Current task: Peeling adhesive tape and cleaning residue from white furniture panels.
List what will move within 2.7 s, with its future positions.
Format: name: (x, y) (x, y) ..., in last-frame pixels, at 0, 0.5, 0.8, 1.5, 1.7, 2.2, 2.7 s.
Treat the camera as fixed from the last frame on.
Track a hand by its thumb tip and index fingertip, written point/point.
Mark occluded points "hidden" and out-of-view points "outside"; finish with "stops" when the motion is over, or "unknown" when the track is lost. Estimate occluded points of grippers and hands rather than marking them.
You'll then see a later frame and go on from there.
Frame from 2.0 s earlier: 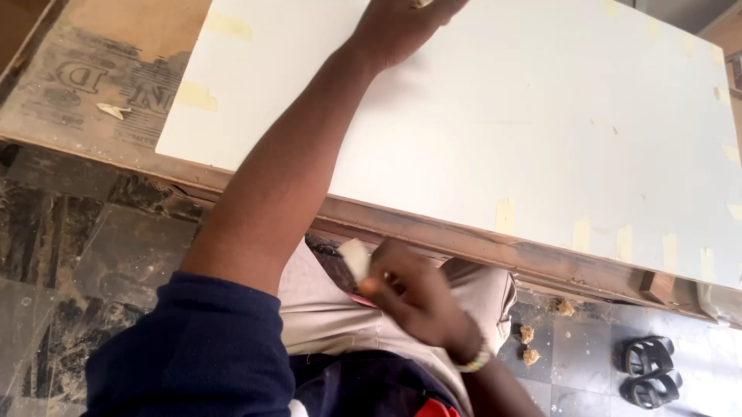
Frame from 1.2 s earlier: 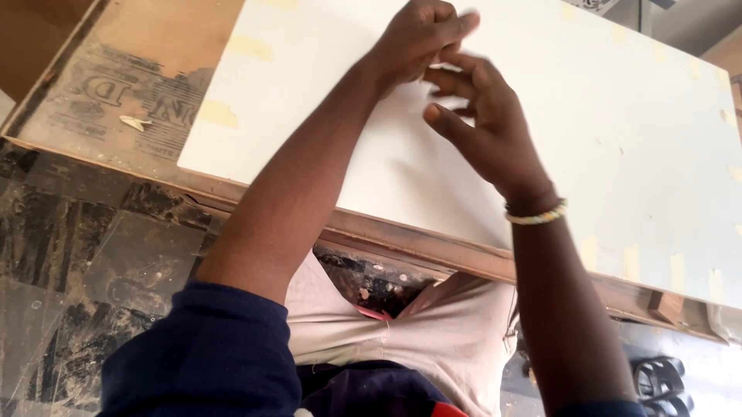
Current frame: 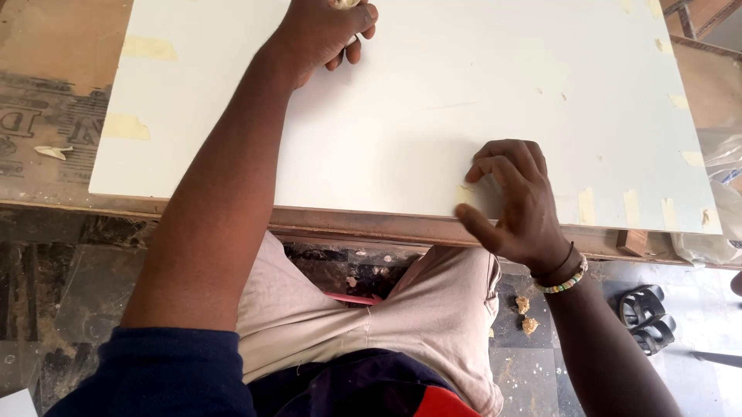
crumpled wad of masking tape: (343, 5) (348, 7) (351, 9) (370, 39) (376, 49) (392, 74) (342, 8)
masking tape strip: (465, 197) (467, 204) (469, 227) (334, 281) (389, 167) hidden hidden
masking tape strip: (542, 207) (542, 207) (542, 207) (542, 207) (542, 207) (542, 207) (545, 192)
left hand: (373, 16)/(368, 23) (374, 21)/(369, 29) (377, 24)/(368, 31) (417, 36)/(401, 33) (436, 43)/(410, 60) (427, 17)/(404, 55) (376, 35)/(355, 6)
right hand: (458, 206)/(479, 184) (473, 190)/(482, 191) (484, 234)/(487, 243) (347, 299)/(367, 304) (399, 191)/(418, 203) (377, 99)/(422, 30) (521, 195)/(556, 180)

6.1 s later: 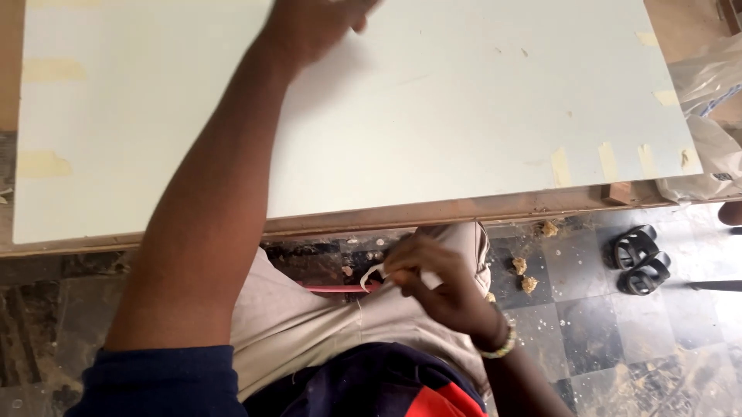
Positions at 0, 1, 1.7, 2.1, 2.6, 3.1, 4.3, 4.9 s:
crumpled wad of masking tape: hidden outside (284, 1) (292, 3) (293, 3) (292, 11) (334, 10) (352, 50)
masking tape strip: (560, 166) (560, 166) (540, 156) (532, 152) (536, 155) (538, 174) (342, 32) hidden
left hand: outside/(370, 17) outside outside outside outside outside outside/(361, 35) outside/(367, 43)
right hand: (398, 269)/(392, 268) (410, 136)/(417, 77) (514, 143)/(542, 139) (536, 145)/(549, 139) (555, 143)/(552, 150) (552, 172)/(549, 175) (334, 75)/(338, 32) (355, 102)/(369, 12)

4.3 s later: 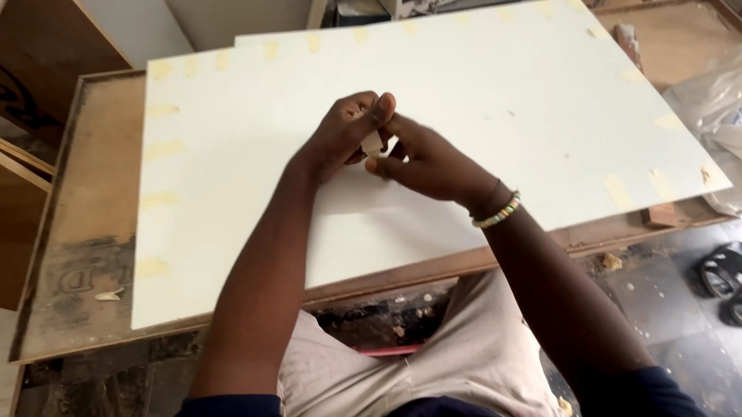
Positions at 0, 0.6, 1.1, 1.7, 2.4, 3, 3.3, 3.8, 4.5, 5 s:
large white panel: (394, 145) (394, 145) (394, 145) (371, 149) (380, 147) stops
crumpled wad of masking tape: (362, 120) (379, 142) (342, 126) (318, 110) (407, 88) (403, 84) (401, 83) stops
masking tape strip: (618, 191) (618, 191) (618, 191) (618, 191) (579, 215) (559, 228) (558, 239) (551, 254) stops
masking tape strip: (661, 184) (661, 184) (661, 184) (661, 184) (661, 184) (661, 184) (661, 184) (661, 184) (616, 215) (593, 230)
left hand: (384, 97)/(385, 132) (392, 103)/(390, 134) (343, 83)/(347, 109) (335, 63)/(323, 97) (432, 71)/(410, 88) (433, 67)/(406, 93) (430, 65)/(411, 81) (426, 61)/(401, 87) (428, 60)/(410, 79) (425, 61)/(403, 82)
right hand: (368, 169)/(367, 135) (388, 186)/(389, 116) (572, 145)/(601, 106) (579, 171)/(644, 153) (532, 219)/(567, 212) (565, 215)/(565, 212) (578, 226)/(572, 234) (675, 230)/(681, 218) (582, 226)/(611, 221) (608, 215)/(610, 217)

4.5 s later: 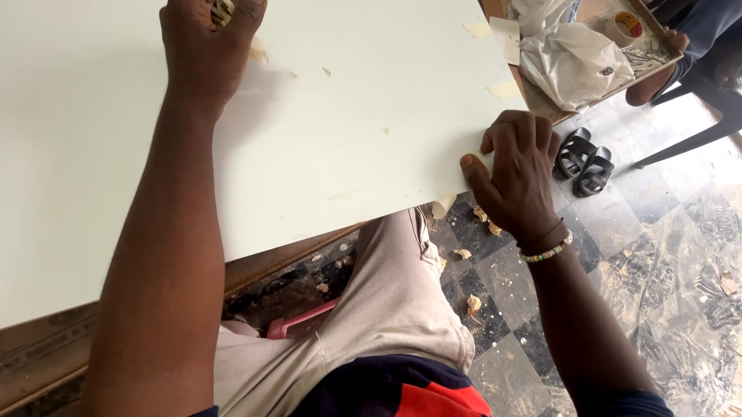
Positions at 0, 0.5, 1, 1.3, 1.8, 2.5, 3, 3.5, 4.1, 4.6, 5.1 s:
crumpled wad of masking tape: (227, 19) (227, 20) (220, 18) (218, 16) (219, 24) (212, 25) (222, 23) (215, 26) (212, 27) (217, 30) (265, 66)
masking tape strip: (443, 205) (443, 205) (443, 205) (443, 205) (443, 205) (443, 205) (455, 191) (439, 198) (435, 195) (426, 215) (476, 162)
masking tape strip: (490, 147) (479, 165) (494, 188) (480, 195) (480, 195) (475, 192) (480, 189) (464, 195) (460, 224) hidden hidden
left hand: outside/(246, 17) outside/(240, 22) outside/(235, 23) outside/(230, 22) outside/(230, 30) (244, 3)/(225, 28) (250, 2)/(230, 37) outside/(220, 29) (243, 0)/(223, 39) (245, 2)/(226, 35) (285, 35)/(284, 49)
right hand: (468, 163)/(493, 154) (490, 147)/(491, 150) (524, 180)/(522, 193) (588, 138)/(590, 135) (532, 146)/(538, 154) (492, 177)/(482, 180) (480, 203)/(455, 200) (461, 200)/(450, 194) (457, 211)/(427, 208) (428, 225)/(422, 229) (528, 169)/(531, 158)

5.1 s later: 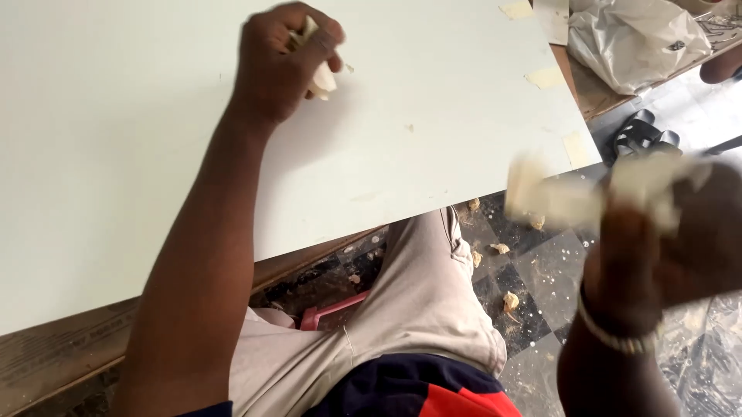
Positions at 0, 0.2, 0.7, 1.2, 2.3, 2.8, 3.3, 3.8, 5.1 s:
large white panel: (272, 110) (272, 110) (272, 110) (272, 110) (272, 110) (272, 110) (272, 110) (272, 110) (252, 106)
crumpled wad of masking tape: (313, 58) (322, 71) (301, 53) (283, 23) (284, 18) (285, 17) (290, 16) (292, 20) (295, 31)
masking tape strip: (545, 197) (395, 30) hidden hidden hidden hidden hidden hidden hidden
masking tape strip: (575, 149) (575, 149) (575, 149) hidden (600, 154) (599, 163) (598, 161) hidden hidden
left hand: (335, 24)/(332, 39) (326, 17)/(350, 28) outside/(295, 30) (309, 3)/outside (315, 4)/outside (316, 12)/outside (321, 15)/(295, 0) (319, 17)/(300, 5) outside/(296, 19)
right hand: (599, 184)/(603, 170) (440, 34)/(458, 47) (377, 186)/(371, 157) (558, 200)/(606, 136) (613, 153)/(622, 138) (608, 153)/(612, 160) (604, 157)/(608, 158) (558, 205)/(555, 204) (457, 116)/(466, 66)

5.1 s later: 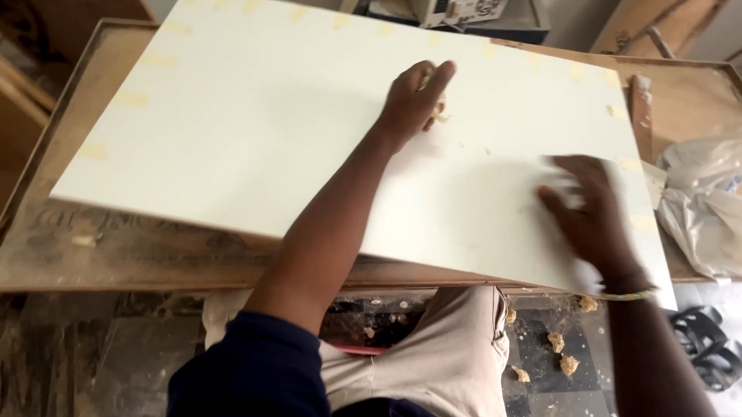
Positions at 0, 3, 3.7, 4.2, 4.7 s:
large white panel: (377, 139) (401, 171) stops
crumpled wad of masking tape: (437, 98) hidden hidden hidden (434, 139)
masking tape strip: (641, 221) hidden (493, 284) (500, 312) (553, 242)
right hand: (540, 195)/(557, 161) (449, 255)/(452, 246) (523, 305)/(518, 308) (513, 322)/(507, 325) (572, 258)/(587, 257)

